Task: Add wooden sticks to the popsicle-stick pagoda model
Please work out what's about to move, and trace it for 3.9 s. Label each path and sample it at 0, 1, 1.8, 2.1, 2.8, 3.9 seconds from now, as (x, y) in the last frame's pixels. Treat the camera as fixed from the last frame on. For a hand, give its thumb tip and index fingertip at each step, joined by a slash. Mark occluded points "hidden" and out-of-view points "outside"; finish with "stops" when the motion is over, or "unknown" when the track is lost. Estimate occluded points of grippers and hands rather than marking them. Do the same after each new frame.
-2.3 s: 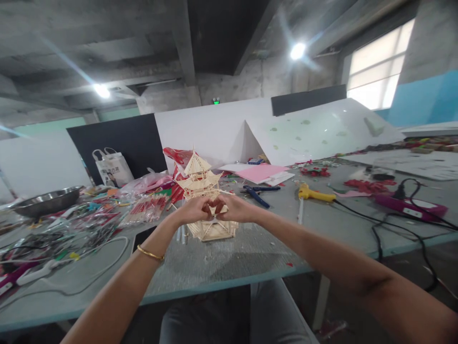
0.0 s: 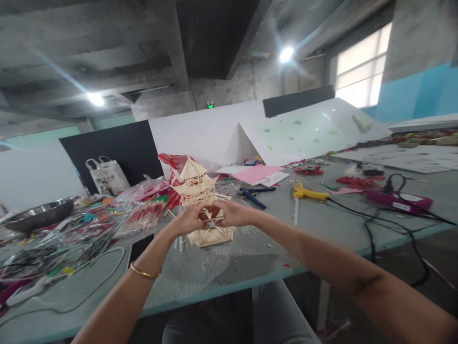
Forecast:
small white piece: hidden hidden hidden hidden (224, 258) (217, 270)
left hand: (210, 227)/(215, 211) (209, 227)/(214, 212) (205, 221)/(206, 207) (204, 217)/(204, 206) (210, 269)/(209, 257) (213, 270)/(214, 265)
right hand: (218, 225)/(210, 216) (218, 224)/(213, 226) (219, 225)/(213, 224) (220, 224)/(214, 223) (230, 261)/(231, 263) (218, 274)/(221, 279)

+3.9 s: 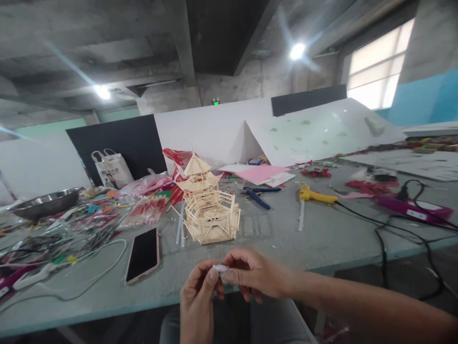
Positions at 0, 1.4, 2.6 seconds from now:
left hand: (217, 269)/(218, 264) (218, 270)/(217, 259) (226, 267)/(223, 268)
right hand: (222, 274)/(224, 278) (232, 261)/(227, 261) (241, 247)/(237, 255)

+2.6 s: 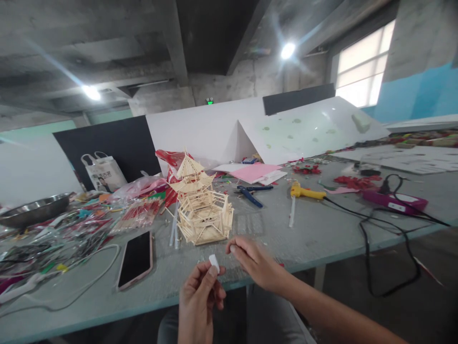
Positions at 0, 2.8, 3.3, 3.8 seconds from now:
blue-handled cutters: (250, 197) (250, 197) (253, 193) (272, 220)
small white piece: (214, 263) hidden hidden (216, 244)
right hand: (232, 246)/(228, 254) (247, 180)/(252, 183) (248, 195)/(250, 191) (268, 210)/(264, 218)

